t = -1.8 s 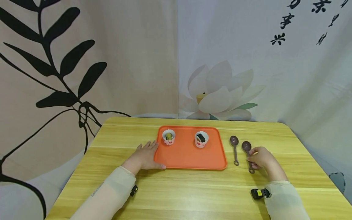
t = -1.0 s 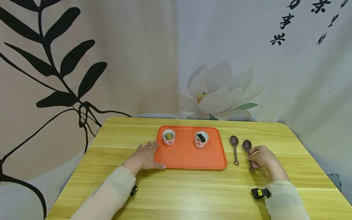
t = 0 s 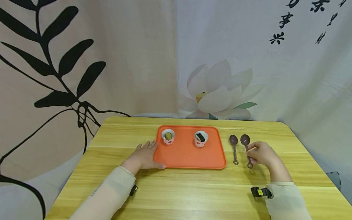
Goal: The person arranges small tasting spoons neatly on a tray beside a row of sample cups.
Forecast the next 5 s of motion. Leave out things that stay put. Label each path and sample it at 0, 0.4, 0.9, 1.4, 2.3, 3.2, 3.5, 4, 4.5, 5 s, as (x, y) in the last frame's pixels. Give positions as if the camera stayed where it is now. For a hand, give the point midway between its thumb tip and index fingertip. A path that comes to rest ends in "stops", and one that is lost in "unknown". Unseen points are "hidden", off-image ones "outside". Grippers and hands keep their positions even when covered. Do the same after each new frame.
small brown spoon: (247, 149) (244, 148) (241, 146) (237, 145) (227, 142) (212, 142) (207, 142) (200, 143) (193, 144) (189, 144)
right hand: (244, 151) (240, 150) (237, 149) (232, 147) (223, 145) (208, 143) (203, 144) (197, 145) (189, 145) (185, 145)

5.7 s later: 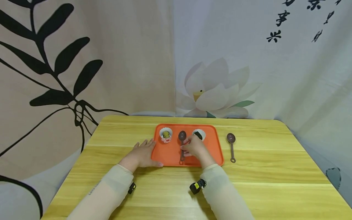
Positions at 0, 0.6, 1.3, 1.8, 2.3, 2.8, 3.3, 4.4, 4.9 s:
right hand: (178, 146) (177, 147) (176, 148) (177, 148) (177, 149) (178, 149) (181, 146) (197, 140) (207, 139)

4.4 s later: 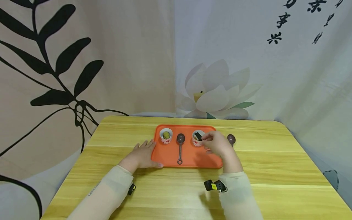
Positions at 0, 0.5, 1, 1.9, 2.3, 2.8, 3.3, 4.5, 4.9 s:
right hand: (198, 141) (208, 140) (217, 138) (226, 138) (229, 141) (230, 144) (229, 148) stops

